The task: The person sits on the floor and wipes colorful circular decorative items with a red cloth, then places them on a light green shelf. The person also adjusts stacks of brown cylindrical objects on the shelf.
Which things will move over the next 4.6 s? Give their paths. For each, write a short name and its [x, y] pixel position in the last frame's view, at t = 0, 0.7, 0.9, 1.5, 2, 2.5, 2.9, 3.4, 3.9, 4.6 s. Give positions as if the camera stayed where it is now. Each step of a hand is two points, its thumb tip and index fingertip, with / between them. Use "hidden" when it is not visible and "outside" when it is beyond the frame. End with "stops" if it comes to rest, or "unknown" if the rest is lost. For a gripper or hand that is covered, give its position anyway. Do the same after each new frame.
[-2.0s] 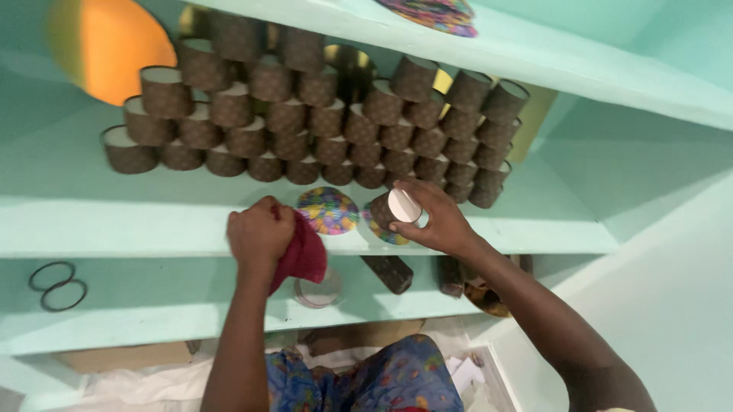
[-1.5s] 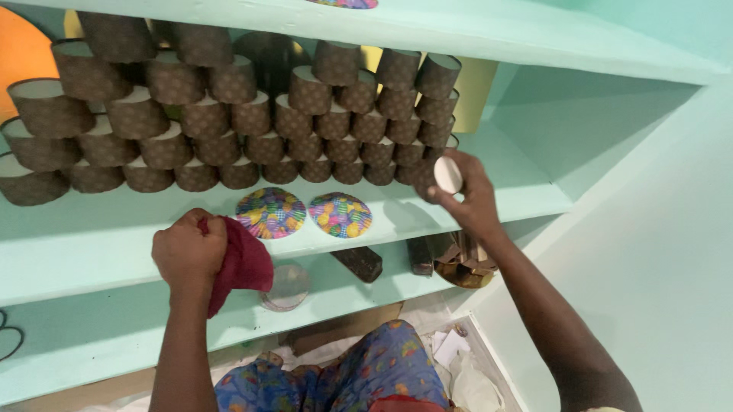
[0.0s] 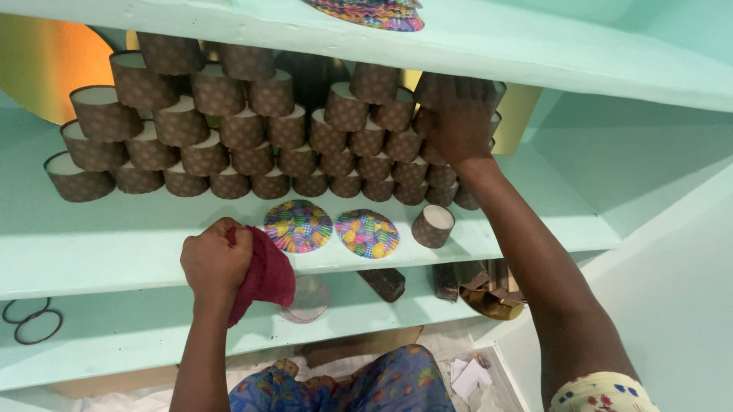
red cloth: [265, 275] [265, 276] [266, 274] [264, 272] [260, 273] [263, 273] [272, 272] [278, 273] stops
brown patterned paper cup: [432, 227] [432, 227] [432, 227] [428, 227] [424, 220] [426, 218] [393, 206] [334, 78] [319, 69] [318, 69]
right hand: [426, 112]/[437, 68] [418, 116]/[422, 76] [426, 137]/[440, 99] [428, 249]/[436, 217] [423, 231]/[440, 214] [416, 224]/[443, 203] [388, 229]/[407, 181] [326, 97]/[344, 47] [314, 80]/[327, 47] [325, 73]/[325, 31]

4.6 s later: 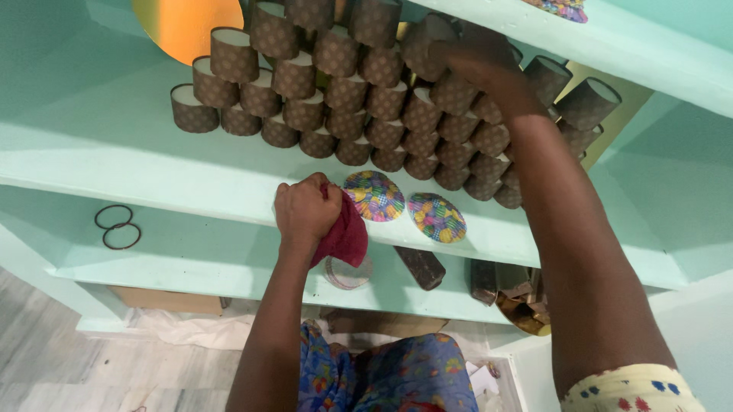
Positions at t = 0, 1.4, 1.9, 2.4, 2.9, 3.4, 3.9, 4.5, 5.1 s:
brown patterned paper cup: [427, 46] [420, 70] stops
right hand: [431, 51]/[440, 10] [428, 75]/[418, 31] [426, 93]/[418, 43] [428, 76]/[416, 33] [413, 73]/[418, 35] [485, 62]/[477, 30] [489, 99]/[501, 56] [488, 91]/[504, 49] [488, 124]/[503, 93]

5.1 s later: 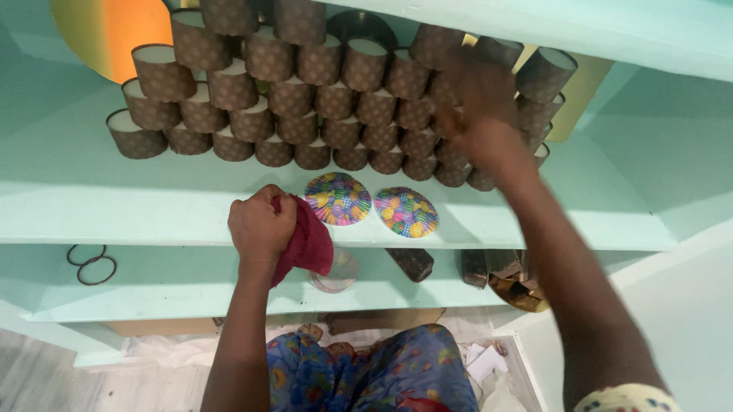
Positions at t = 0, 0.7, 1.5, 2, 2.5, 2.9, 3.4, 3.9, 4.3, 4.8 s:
red cloth: [308, 243] [294, 251] [401, 381] [409, 372] [401, 371] [429, 357] [372, 350] [390, 339] [399, 352] [400, 342]
colorful round paper liner: [405, 212] [405, 212] [405, 212] [402, 204] [405, 225] [391, 326] [356, 354] [363, 352] [367, 343] [365, 339]
left hand: [285, 196]/[282, 199] [267, 225]/[271, 223] [436, 285]/[432, 260] [434, 251]/[423, 196] [413, 248]/[425, 227] [385, 332]/[387, 313] [350, 349]/[361, 335] [350, 352]/[362, 333] [353, 341]/[360, 333] [344, 337]/[345, 336]
right hand: [444, 109]/[453, 75] [374, 354]/[367, 341] [412, 355]/[390, 352] [418, 353]/[399, 351] [412, 352]/[395, 350] [445, 345]/[433, 335] [366, 365]/[370, 340] [383, 352]/[388, 329] [396, 340]/[391, 327] [390, 338]/[399, 319]

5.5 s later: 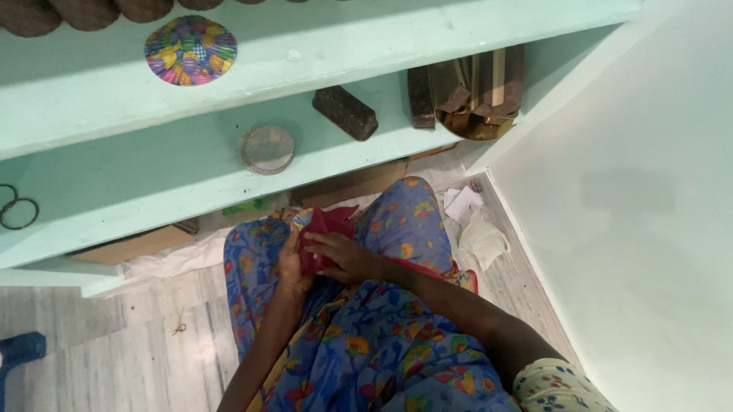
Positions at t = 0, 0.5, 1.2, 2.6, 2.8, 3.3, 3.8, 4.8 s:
red cloth: [326, 232] [352, 233] [346, 244] [348, 253] [349, 254] [344, 259] [341, 262] [336, 262]
colorful round paper liner: [302, 227] [313, 236] [307, 245] [287, 194] [283, 120] [280, 55] [292, 60] [269, 52]
left hand: [293, 229]/[314, 226] [292, 226]/[303, 219] [290, 228]/[294, 216] [262, 194]/[264, 185] [253, 116]/[250, 103] [245, 35]/[236, 28] [249, 39]/[243, 20] [268, 67]/[203, 30]
right hand: [320, 274]/[306, 248] [347, 208]/[345, 213] [338, 233]/[334, 227] [337, 230]/[330, 226] [336, 238]/[331, 234] [333, 250]/[336, 245] [329, 250]/[333, 250] [325, 254]/[327, 255]

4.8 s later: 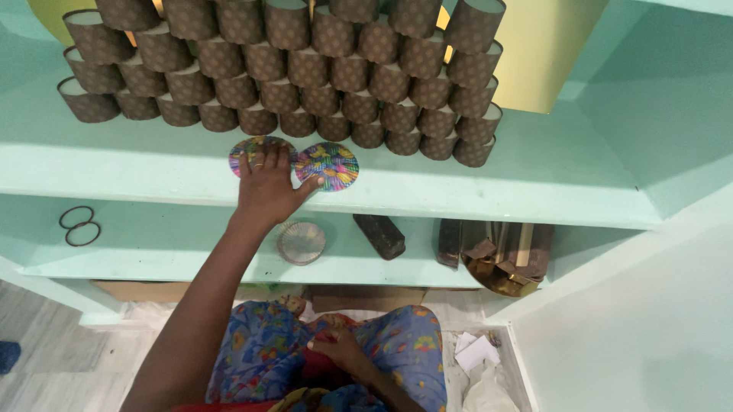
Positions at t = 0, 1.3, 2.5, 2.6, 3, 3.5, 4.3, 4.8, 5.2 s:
red cloth: [320, 358] [317, 357] [338, 334] [347, 319] [339, 317] [366, 330] [353, 337] [332, 345] [326, 342]
colorful round paper liner: hidden [296, 245] [287, 279] [295, 292] [327, 317] [342, 334] [305, 318] [285, 182] [306, 156]
left hand: [320, 179]/[283, 143] [314, 268]/[304, 257] [282, 268]/[281, 266] [292, 284]/[291, 278] [324, 318]/[333, 306] [331, 320]/[336, 319] [286, 305]/[290, 305] [255, 175]/[246, 164] [281, 148]/[280, 148]
right hand: [312, 346]/[314, 347] [305, 361]/[314, 358] [357, 303]/[354, 306] [368, 300]/[366, 297] [323, 339]/[328, 315] [379, 313]/[354, 311] [363, 322]/[360, 311] [333, 335]/[333, 320] [323, 340]/[321, 321]

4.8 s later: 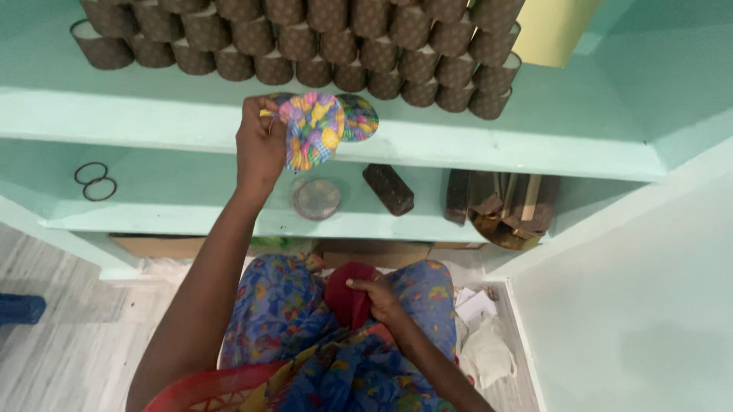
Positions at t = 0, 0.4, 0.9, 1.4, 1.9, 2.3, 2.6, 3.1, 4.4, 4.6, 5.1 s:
colorful round paper liner: [310, 128] [325, 106] [327, 102] [333, 104] [337, 106] [324, 108] [309, 107] [309, 107] [325, 112] [325, 102] [363, 80]
left hand: [281, 119]/[273, 108] [301, 97]/[299, 97] [337, 107]/[320, 92] [352, 115]/[322, 83] [349, 119]/[322, 89] [328, 105]/[308, 89] [342, 221]/[331, 196] [346, 289]/[340, 274] [352, 293]/[351, 286] stops
right hand: [349, 284]/[348, 270] [342, 286]/[338, 270] [338, 288]/[335, 273] [337, 290]/[333, 274] [338, 292]/[335, 272] [339, 288]/[336, 275] [357, 274]/[353, 265] [345, 282]/[347, 280] [319, 137]/[319, 96] [336, 119]/[328, 102] [376, 92]/[376, 82]

